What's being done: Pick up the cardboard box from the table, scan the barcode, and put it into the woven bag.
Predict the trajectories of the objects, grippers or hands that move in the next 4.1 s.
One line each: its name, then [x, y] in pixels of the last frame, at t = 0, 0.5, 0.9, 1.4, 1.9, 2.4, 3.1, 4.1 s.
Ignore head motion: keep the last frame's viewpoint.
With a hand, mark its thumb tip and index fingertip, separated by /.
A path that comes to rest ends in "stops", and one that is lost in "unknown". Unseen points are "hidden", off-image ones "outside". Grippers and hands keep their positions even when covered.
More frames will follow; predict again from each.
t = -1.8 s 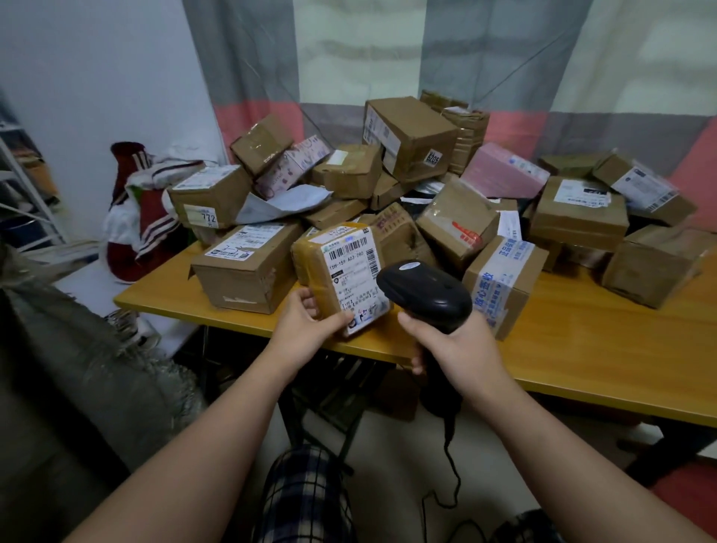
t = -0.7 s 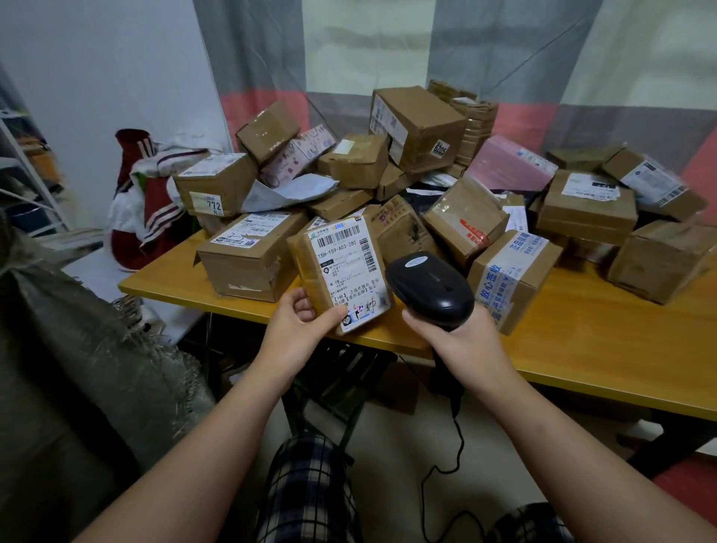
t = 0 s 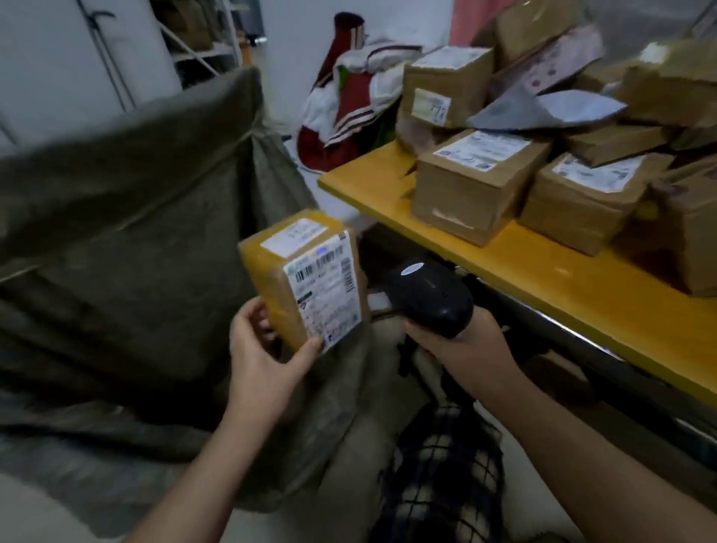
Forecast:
black barcode scanner: [429, 298] [318, 317] [342, 313] [573, 282] outside outside outside outside
yellow-taped cardboard box: [305, 282] [276, 354] [238, 378] [256, 368] stops
cardboard box with clear and red tape: outside outside outside outside outside outside outside [672, 227]
left hand: [317, 341]/[267, 300] [277, 376]/[249, 348] [291, 345]/[278, 331] [484, 269]/[471, 238] outside outside outside [690, 271]/[602, 177]
right hand: [401, 327]/[414, 308] [302, 337]/[313, 321] [329, 334]/[335, 315] [528, 304]/[552, 298] outside outside outside outside

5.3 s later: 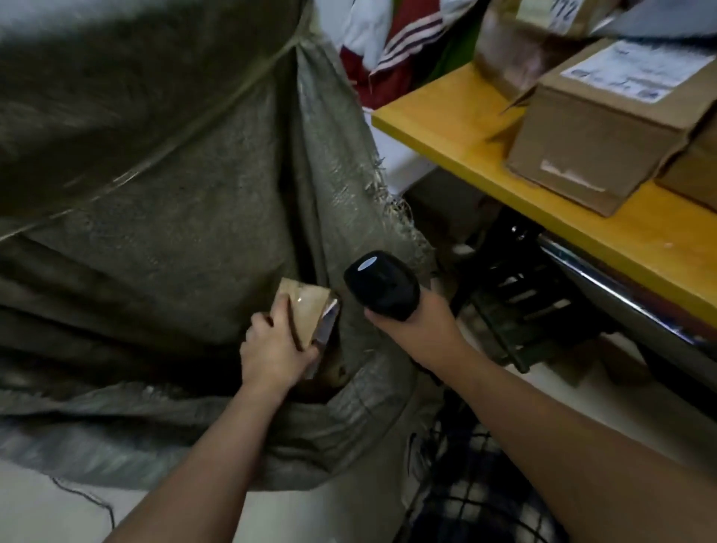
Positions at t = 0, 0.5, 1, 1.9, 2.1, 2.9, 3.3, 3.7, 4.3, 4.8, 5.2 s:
black barcode scanner: [383, 286] [473, 279] outside hidden hidden outside outside outside [441, 296] [420, 292] [519, 239]
small cardboard box with purple print: outside outside outside outside outside outside outside outside [330, 311] [381, 332] [338, 312]
large gray-green woven bag: [190, 257] [190, 257] [190, 257] [190, 257] [190, 257] [190, 257] [190, 257] [190, 257] [190, 257] [190, 257] [218, 262]
left hand: [318, 345]/[280, 291] [381, 304]/[365, 272] outside outside outside outside outside outside [347, 361]/[282, 311] [378, 348]/[351, 313] [345, 324]/[304, 285]
right hand: [362, 310]/[376, 286] [444, 299]/[465, 276] outside outside unknown

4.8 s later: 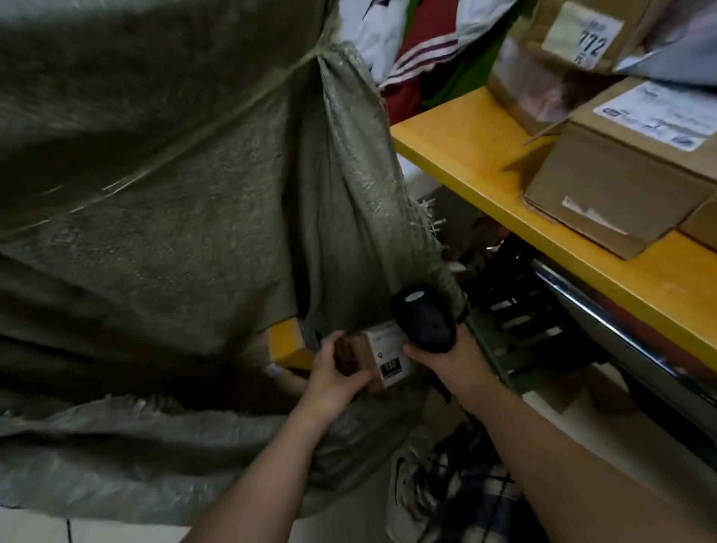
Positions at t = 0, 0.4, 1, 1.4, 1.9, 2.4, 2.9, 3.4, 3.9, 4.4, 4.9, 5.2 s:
black barcode scanner: [423, 319] [541, 278] [567, 322] outside hidden hidden hidden hidden hidden hidden hidden outside
small cardboard box with purple print: [379, 356] [337, 336] hidden hidden hidden hidden hidden hidden hidden hidden hidden hidden
cardboard box with blue-lettered tape: outside outside outside outside outside outside outside outside outside outside outside [686, 276]
large gray-green woven bag: [207, 269] [219, 294] [237, 386] outside stops
left hand: [375, 374]/[347, 334] [342, 348]/[301, 303] [433, 318]/[416, 290] [679, 307]/[661, 272] unknown
right hand: [399, 346]/[414, 314] [486, 314]/[512, 272] [532, 353]/[582, 291] outside unknown

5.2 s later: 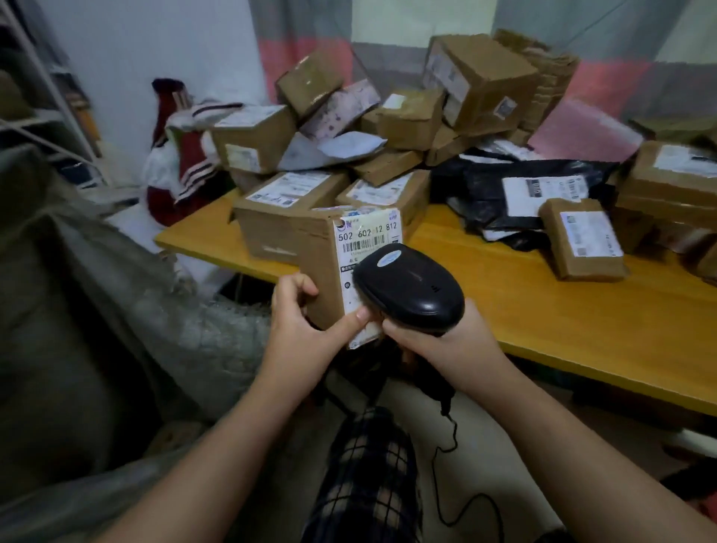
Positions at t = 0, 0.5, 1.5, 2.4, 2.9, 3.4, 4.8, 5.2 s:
black barcode scanner: [409, 289] [225, 346] [312, 298] outside [713, 271] [637, 299] [564, 308] [571, 316]
cardboard box with blue-lettered tape: [351, 266] [113, 398] hidden hidden hidden hidden hidden hidden
small flat cardboard box: [583, 238] hidden hidden [578, 238] [532, 284] [526, 290] [477, 232] [471, 228]
left hand: [366, 314]/[319, 293] [138, 412]/[83, 414] [247, 321]/[234, 310] [586, 256]/[527, 253] [518, 273]/[503, 273] [503, 317]/[498, 281] [445, 250]/[447, 252] [440, 246]/[437, 247]
right hand: [381, 328]/[391, 321] [228, 379]/[223, 362] [296, 328]/[302, 319] [673, 293]/[680, 306] [652, 282]/[655, 293] [582, 313]/[591, 310] [522, 325]/[534, 308] [527, 332]/[545, 323]

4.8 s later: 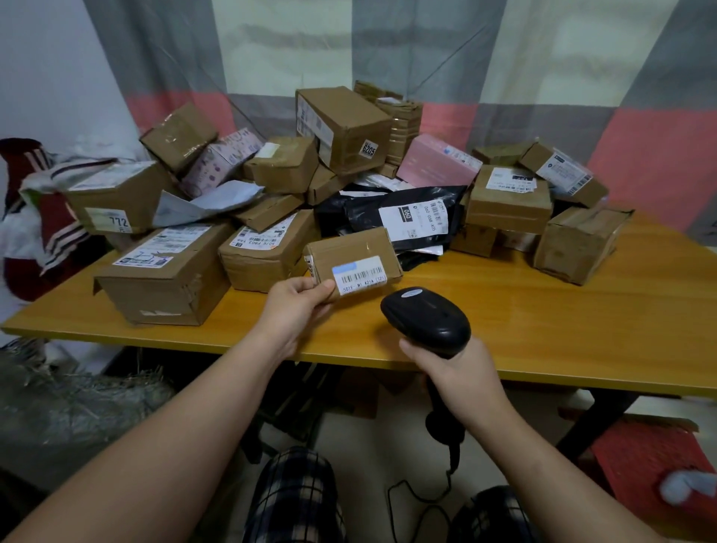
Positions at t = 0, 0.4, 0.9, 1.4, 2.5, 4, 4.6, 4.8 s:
black barcode scanner: [427, 321] [433, 327] [373, 325] [115, 423] [131, 409] [358, 269] [421, 288] [451, 260]
small flat cardboard box: [354, 263] [348, 260] [308, 273] outside outside hidden hidden hidden
long cardboard box with loose flap: [165, 272] [165, 272] [165, 272] [165, 272] [165, 272] [266, 291] [341, 286] [355, 255]
left hand: [331, 283]/[334, 284] [327, 280]/[325, 281] [281, 307]/[274, 299] outside [24, 470]/[18, 467] [291, 333]/[235, 286] [307, 283]/[328, 294] [325, 275]/[292, 241]
right hand: [397, 343]/[405, 325] [402, 349]/[414, 337] [343, 364]/[350, 335] [115, 463]/[103, 408] [122, 442]/[122, 409] [319, 282]/[328, 265] [380, 314]/[397, 285] [403, 293]/[424, 262]

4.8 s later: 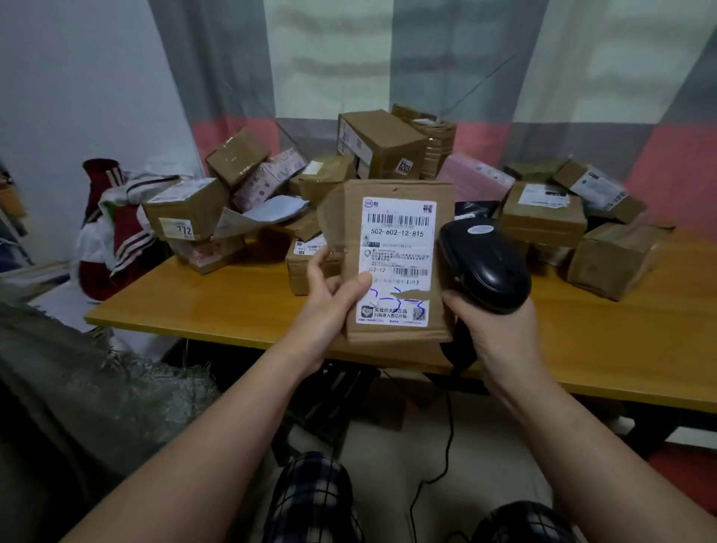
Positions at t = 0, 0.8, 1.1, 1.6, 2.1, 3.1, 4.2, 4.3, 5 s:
black barcode scanner: [485, 265] [465, 267] [462, 269] [452, 278] [243, 345] [205, 423] [256, 401] [265, 403] [240, 352]
long cardboard box with loose flap: [394, 261] [391, 248] [387, 250] [379, 247] [97, 395] [94, 491] [79, 513] [106, 516] [98, 537]
large gray-green woven bag: [73, 425] [73, 425] [73, 425] [73, 425] [73, 425] [73, 425] outside outside outside
left hand: [369, 277]/[338, 247] [405, 268]/[340, 242] [396, 268]/[342, 250] [387, 265]/[335, 249] [100, 414]/[69, 410] [107, 499]/[45, 502] [84, 523]/[15, 509] [107, 532]/[60, 499] [152, 375]/[147, 359]
right hand: [439, 295]/[460, 267] [429, 284]/[447, 275] [426, 283]/[444, 277] [419, 296]/[436, 289] [222, 398]/[220, 366] [166, 458]/[219, 424] [220, 443]/[223, 432] [233, 445]/[239, 432] [219, 379]/[230, 366]

